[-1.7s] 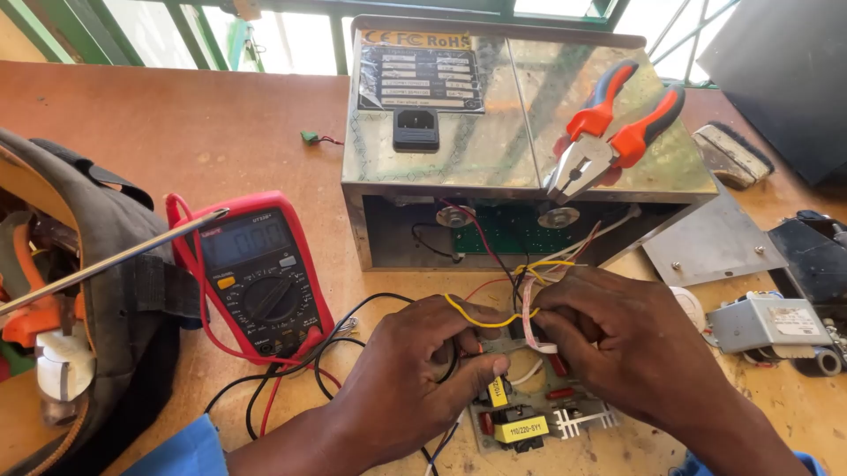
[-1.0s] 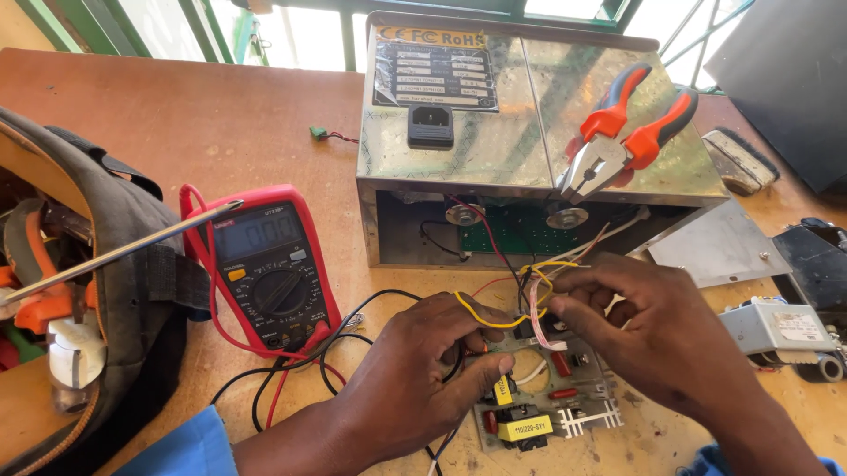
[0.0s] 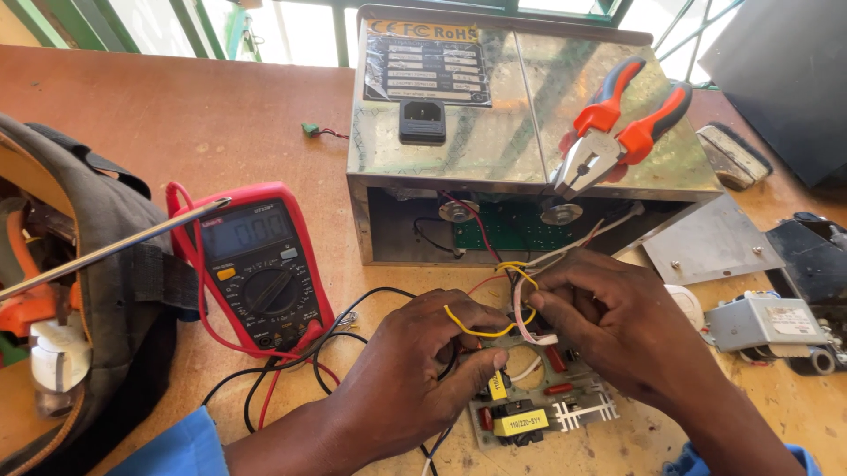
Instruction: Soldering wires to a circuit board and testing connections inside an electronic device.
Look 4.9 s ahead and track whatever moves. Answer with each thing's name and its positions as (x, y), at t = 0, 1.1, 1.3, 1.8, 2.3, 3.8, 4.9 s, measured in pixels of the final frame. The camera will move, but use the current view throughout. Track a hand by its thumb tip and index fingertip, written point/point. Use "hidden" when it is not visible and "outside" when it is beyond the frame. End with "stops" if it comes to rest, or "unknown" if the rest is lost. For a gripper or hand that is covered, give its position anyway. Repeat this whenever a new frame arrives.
short loose yellow wire: (521, 271) (514, 274) (519, 273) (567, 249) (558, 275) (309, 335) (412, 402)
small coil of solder wire: (348, 319) (348, 319) (348, 319) (348, 319) hidden hidden (476, 401)
left hand: (507, 356)/(511, 327) (505, 354)/(512, 328) (507, 358)/(510, 331) (506, 359)/(507, 335) (443, 292)/(474, 257) (293, 368)/(288, 389) (461, 428)/(453, 410)
right hand: (539, 300)/(531, 309) (522, 299)/(535, 319) (533, 301)/(529, 317) (567, 281)/(565, 291) (573, 314)/(557, 319) (332, 335)/(348, 337) (458, 453)/(465, 425)

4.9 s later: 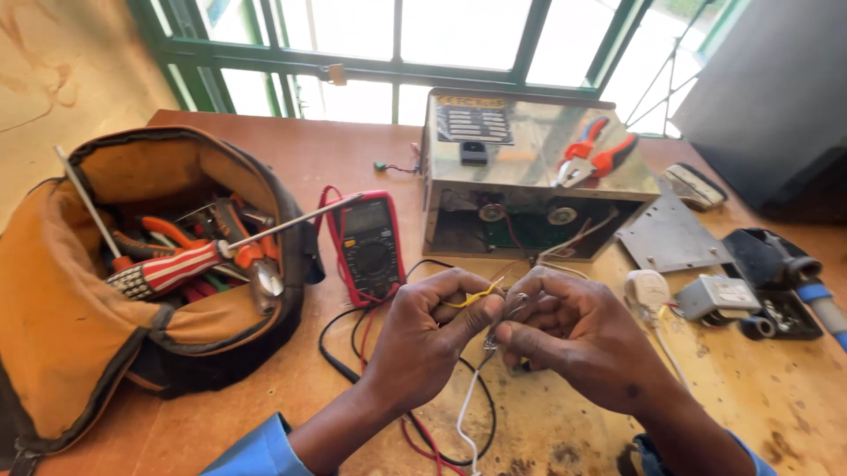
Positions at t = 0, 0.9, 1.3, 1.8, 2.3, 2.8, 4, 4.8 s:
short loose yellow wire: (474, 297) (649, 313) (738, 379) (722, 371) (702, 372) (677, 365) (671, 375) (674, 373)
blue and grey soldering iron: (823, 307) (823, 307) (823, 307) (823, 307) (823, 307) (823, 307) outside outside
small coil of solder wire: (508, 307) hidden hidden hidden hidden hidden hidden (717, 368)
left hand: (502, 305)/(496, 305) (643, 321)/(616, 338) (753, 369)/(730, 391) (727, 363)/(712, 380) (704, 366)/(693, 382) (697, 367)/(682, 382) (700, 383)/(679, 392) (705, 381)/(688, 393)
right hand: (499, 333)/(502, 322) (682, 335)/(673, 350) (749, 366)/(741, 365) (719, 374)/(716, 367) (695, 372)/(689, 379) (793, 381)/(788, 352) outside outside

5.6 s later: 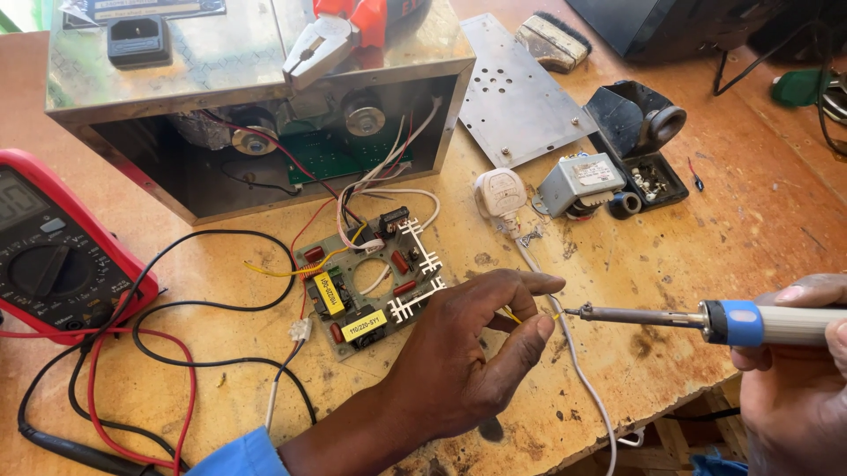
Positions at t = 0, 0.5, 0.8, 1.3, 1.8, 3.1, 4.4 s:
short loose yellow wire: (511, 316) (511, 312) (504, 306) (500, 295) (499, 295) (505, 293) (522, 283)
blue and grey soldering iron: (768, 324) (763, 336) (779, 298) (742, 290) (730, 288) (736, 308) (739, 299)
small coil of solder wire: (559, 299) (559, 293) (556, 286) (552, 274) (553, 275) (558, 270) (559, 265)
left hand: (547, 322)/(535, 338) (543, 317)/(528, 330) (539, 306)/(526, 321) (532, 295)/(521, 315) (532, 295)/(529, 304) (538, 284)/(533, 302) (536, 279)/(523, 299)
right hand: (834, 328)/(790, 309) (834, 353)/(784, 325) (787, 311)/(765, 279) (762, 296)/(736, 275) (754, 298)/(724, 277) (753, 334)/(741, 303) (751, 322)/(738, 296)

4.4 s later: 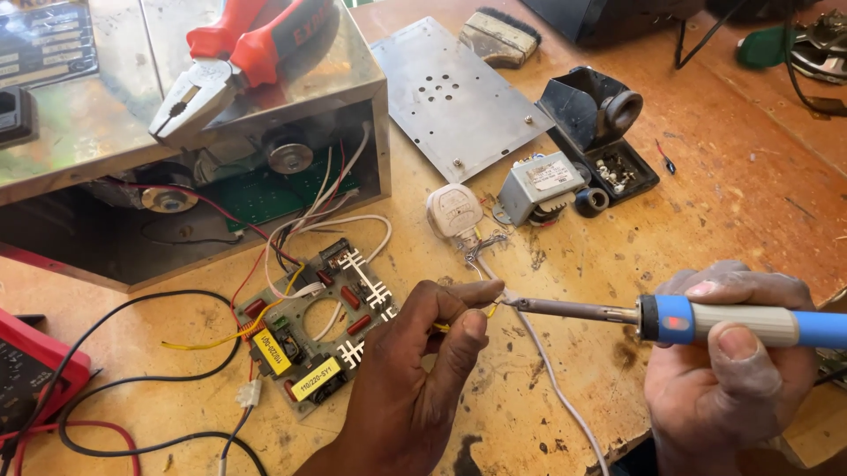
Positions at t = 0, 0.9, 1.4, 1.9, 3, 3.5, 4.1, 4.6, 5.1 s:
short loose yellow wire: (466, 321) (469, 317) (486, 308) (496, 312) (465, 287) (472, 287) stops
blue and grey soldering iron: (699, 321) (701, 324) (718, 307) (710, 310) (650, 287) (647, 287) (655, 286) (662, 283) (672, 285)
small coil of solder wire: (504, 296) hidden hidden hidden (482, 231) (488, 231) stops
left hand: (477, 318)/(472, 337) (473, 307)/(482, 314) (467, 302)/(479, 327) (492, 324)/(481, 337) (455, 291)/(456, 307) (461, 292)/(462, 309) (460, 295)/(460, 308) (464, 294)/(460, 310) (466, 296)/(467, 311)
right hand: (722, 336)/(709, 302) (727, 339)/(711, 302) (748, 320)/(726, 294) (743, 321)/(713, 293) (676, 276)/(642, 297) (673, 277)/(642, 296) (678, 277)/(647, 298) (689, 277)/(655, 291) (701, 279)/(665, 292)

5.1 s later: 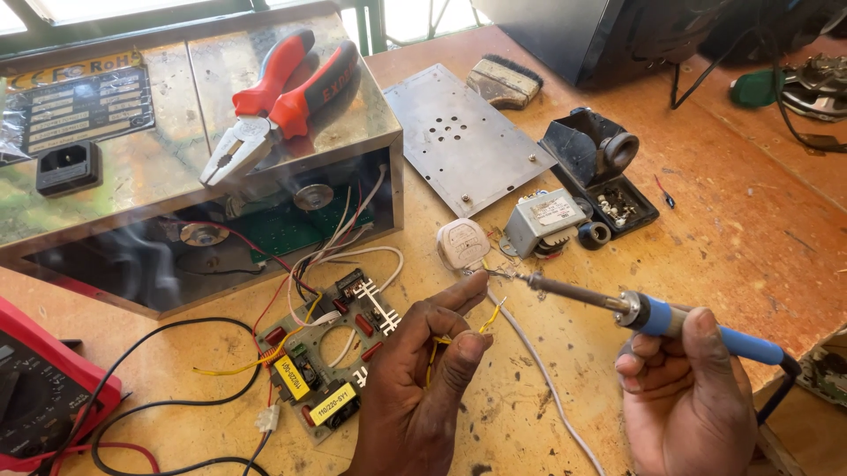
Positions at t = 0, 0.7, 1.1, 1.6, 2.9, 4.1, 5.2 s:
short loose yellow wire: (484, 327) (477, 392) (502, 398) (536, 405) (289, 240) (308, 274) (313, 278)
blue and grey soldering iron: (675, 321) (740, 266) (786, 226) (659, 188) (659, 188) hidden hidden
left hand: (477, 333)/(477, 346) (503, 391)/(498, 399) (516, 397)/(501, 406) (535, 432)/(514, 417) (293, 304)/(258, 283) (321, 341)/(291, 285) (315, 342)/(290, 289)

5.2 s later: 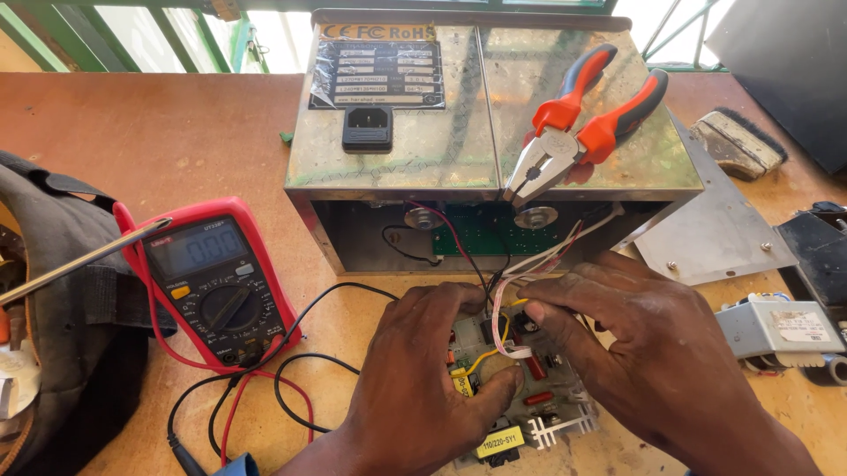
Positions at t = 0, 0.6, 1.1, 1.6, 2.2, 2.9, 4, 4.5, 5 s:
short loose yellow wire: (519, 303) (507, 325) (521, 296) (515, 292) (514, 286) (521, 290) hidden hidden hidden
circuit board with yellow transformers: (519, 381) (517, 383) (512, 381) (508, 380) (511, 381) (515, 382) (521, 399) hidden hidden
left hand: (503, 369)/(489, 303) (502, 371)/(486, 311) (501, 374)/(478, 310) (498, 370)/(469, 306) (489, 373)/(473, 311) (492, 373)/(477, 321) (493, 375)/(483, 307) (508, 385)/(500, 358) (556, 381)/(549, 366)
right hand: (542, 311)/(520, 291) (516, 312)/(505, 299) (515, 306)/(507, 301) (504, 305)/(508, 308) (504, 300)/(502, 311) (507, 304)/(505, 321) (581, 264)/(576, 269) (259, 383)/(272, 353) outside/(28, 233)

